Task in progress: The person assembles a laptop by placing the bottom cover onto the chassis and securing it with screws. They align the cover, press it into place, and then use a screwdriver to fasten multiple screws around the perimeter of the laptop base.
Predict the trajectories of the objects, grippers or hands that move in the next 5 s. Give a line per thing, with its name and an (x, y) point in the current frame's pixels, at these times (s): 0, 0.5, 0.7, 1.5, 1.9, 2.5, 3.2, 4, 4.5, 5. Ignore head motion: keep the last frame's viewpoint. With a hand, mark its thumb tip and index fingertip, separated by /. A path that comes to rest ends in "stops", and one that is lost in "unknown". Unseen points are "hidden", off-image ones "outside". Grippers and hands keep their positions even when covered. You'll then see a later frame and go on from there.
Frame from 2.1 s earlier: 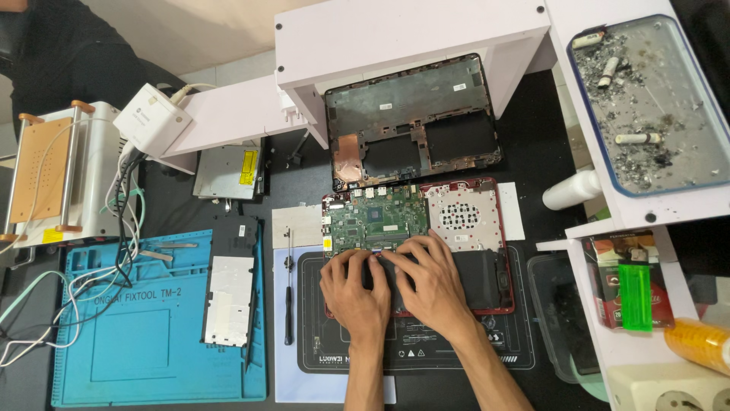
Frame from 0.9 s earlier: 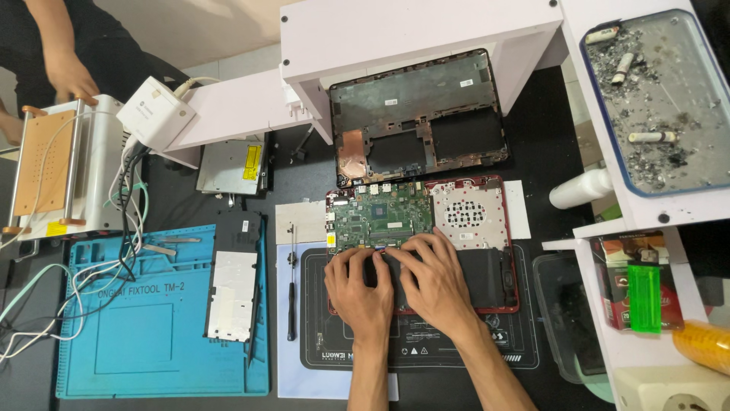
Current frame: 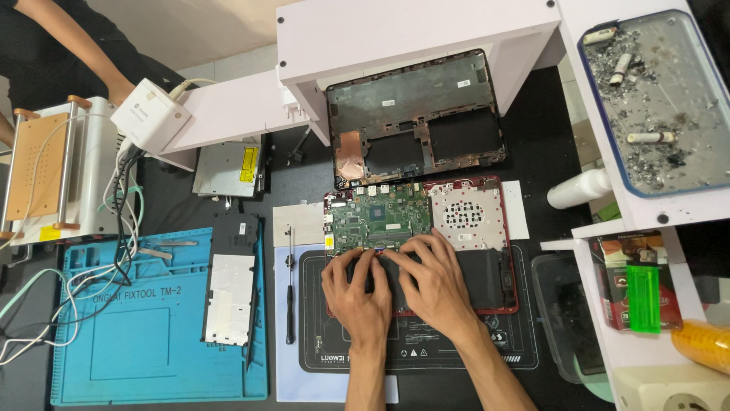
left hand: (375, 262)/(371, 251) (376, 261)/(372, 250) (377, 261)/(373, 249) (377, 259)/(373, 251) (379, 258)/(376, 249) (372, 258)/(367, 243) (346, 178)/(329, 161) (330, 174)/(327, 164) (331, 174)/(331, 164) (329, 178)/(332, 169)
right hand: (403, 269)/(389, 252) (404, 270)/(391, 253) (404, 270)/(390, 253) (403, 271)/(391, 253) (406, 270)/(391, 251) (419, 257)/(408, 247) (505, 151)/(520, 120) (516, 147)/(520, 126) (510, 142)/(506, 127) (506, 138)/(512, 115)

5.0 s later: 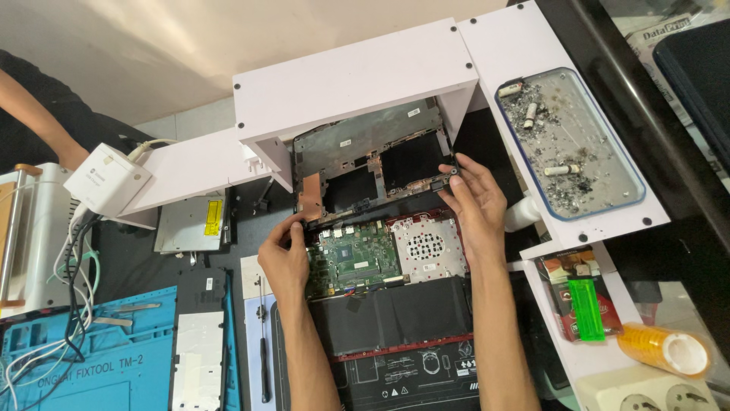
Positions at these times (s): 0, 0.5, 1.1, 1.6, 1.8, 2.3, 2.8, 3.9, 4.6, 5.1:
black laptop bottom cover: (373, 153) (376, 169) (381, 214) (341, 214) (344, 227) (375, 255) (366, 268) (378, 282) (380, 282) (384, 284)
left hand: (297, 224)/(299, 215) (283, 241)/(279, 217) (290, 269)/(289, 246) (266, 276)/(259, 263) (265, 278)/(259, 263) (261, 284)/(267, 259) (272, 271)/(273, 254) (287, 265)/(282, 240) (298, 270)/(286, 239) (299, 271)/(288, 242)
right hand: (454, 179)/(457, 158) (471, 199)/(462, 161) (479, 192)/(470, 192) (447, 206)/(442, 203) (446, 201)/(441, 191) (452, 210)/(446, 201) (430, 222)/(437, 178) (444, 245)/(442, 202) (450, 246)/(443, 200) (456, 249)/(445, 198)

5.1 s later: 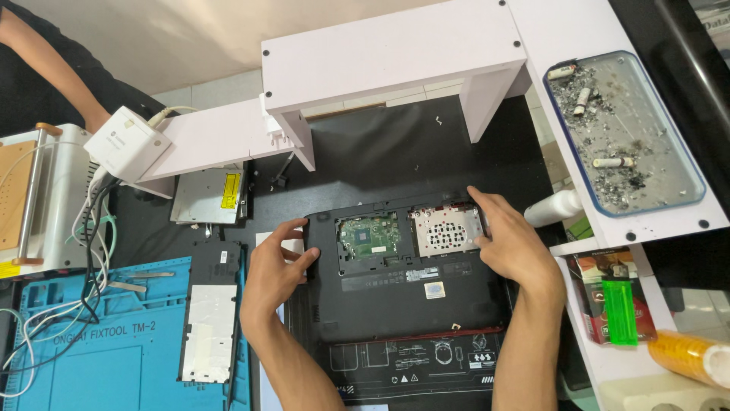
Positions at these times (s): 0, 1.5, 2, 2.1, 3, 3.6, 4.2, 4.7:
left hand: (316, 252)/(305, 221) (319, 239)/(301, 212) stops
right hand: (480, 241)/(473, 187) (417, 234)/(416, 225) (416, 239)/(414, 228) (417, 238)/(414, 227) (418, 239)/(417, 227) (416, 238)/(414, 222) (470, 203)/(473, 192) (472, 209)/(475, 195)

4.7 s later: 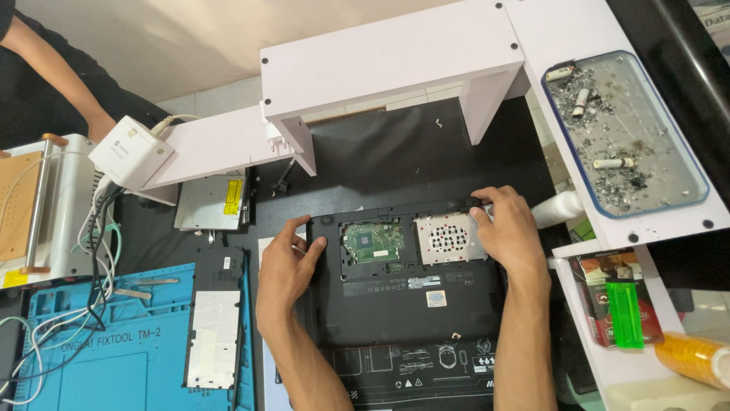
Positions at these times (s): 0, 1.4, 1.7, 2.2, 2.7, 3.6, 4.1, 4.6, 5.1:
black laptop bottom cover: (405, 277) (400, 277) (399, 277) (388, 252) (388, 252) stops
red laptop chassis with motherboard: (406, 280) (401, 278) (399, 277) (388, 247) (387, 244) (384, 239) stops
left hand: (324, 242)/(306, 219) (303, 229)/(298, 230) (294, 230)/(298, 226) (268, 244)/(271, 229) (259, 255)/(265, 232) (269, 263)/(273, 237) (296, 258)/(280, 234) (260, 265)/(283, 235) (252, 262)/(279, 232)
right hand: (475, 211)/(477, 197) (472, 190)/(476, 195) (473, 186)/(462, 193) (505, 186)/(491, 181) (521, 197)/(504, 181) (502, 213)/(495, 194) (497, 214)/(490, 195) (504, 218)/(491, 197) (511, 210)/(489, 190)

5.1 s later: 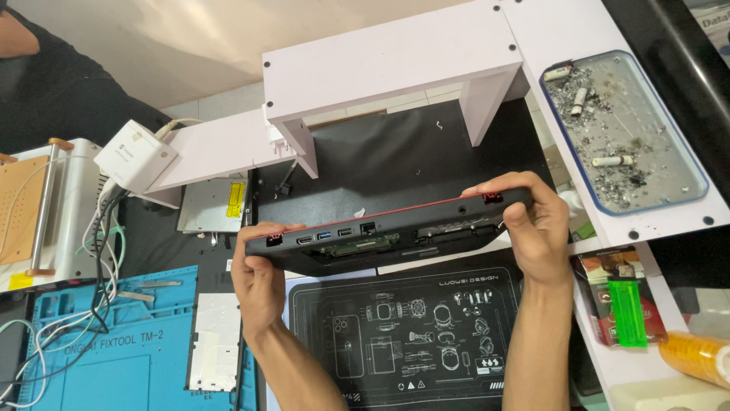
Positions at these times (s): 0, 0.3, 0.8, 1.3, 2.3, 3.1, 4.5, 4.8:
black laptop bottom cover: (388, 245) (388, 248) (390, 243) (395, 231) (394, 225) (393, 223) (371, 200) (372, 207)
red laptop chassis with motherboard: (388, 236) (388, 239) (390, 235) (394, 225) (393, 219) (393, 217) (371, 200) (372, 207)
left hand: (254, 262)/(280, 234) (272, 269)/(288, 245) (281, 270)/(292, 249) (291, 261)/(303, 239) (292, 256)/(300, 236) (292, 254)/(307, 235) (275, 222)/(288, 211) (265, 230)/(286, 233)
right hand: (509, 208)/(487, 190) (521, 211)/(490, 188) (523, 204)/(491, 183) (521, 195)/(495, 181) (521, 188)/(497, 173) (514, 189)/(495, 169) (455, 207)/(444, 185) (461, 194)/(447, 188)

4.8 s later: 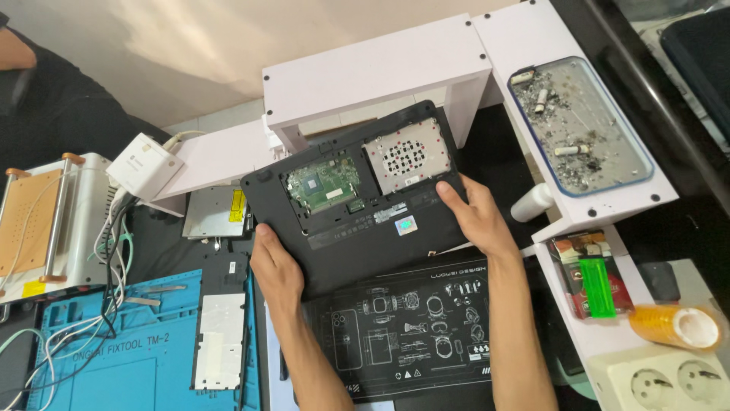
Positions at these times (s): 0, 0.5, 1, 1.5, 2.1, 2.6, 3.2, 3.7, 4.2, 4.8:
black laptop bottom cover: (360, 203) (395, 260) (405, 286) (403, 291) stops
red laptop chassis with motherboard: (360, 203) (395, 260) (405, 286) (403, 291) stops
left hand: (261, 227)/(282, 232) (314, 262)/(302, 271) (337, 293)/(310, 290) (337, 298)/(305, 295) (340, 295)/(310, 296) (338, 295)/(315, 305) (333, 296)/(311, 299) stops
right hand: (441, 187)/(429, 183) (446, 277)/(458, 244) (453, 298)/(480, 271) (470, 289)/(486, 268) (464, 293)/(492, 277) (458, 283)/(488, 254) (430, 215)/(447, 203) (405, 216)/(409, 211) (396, 217)/(403, 211) (396, 219)/(407, 214)

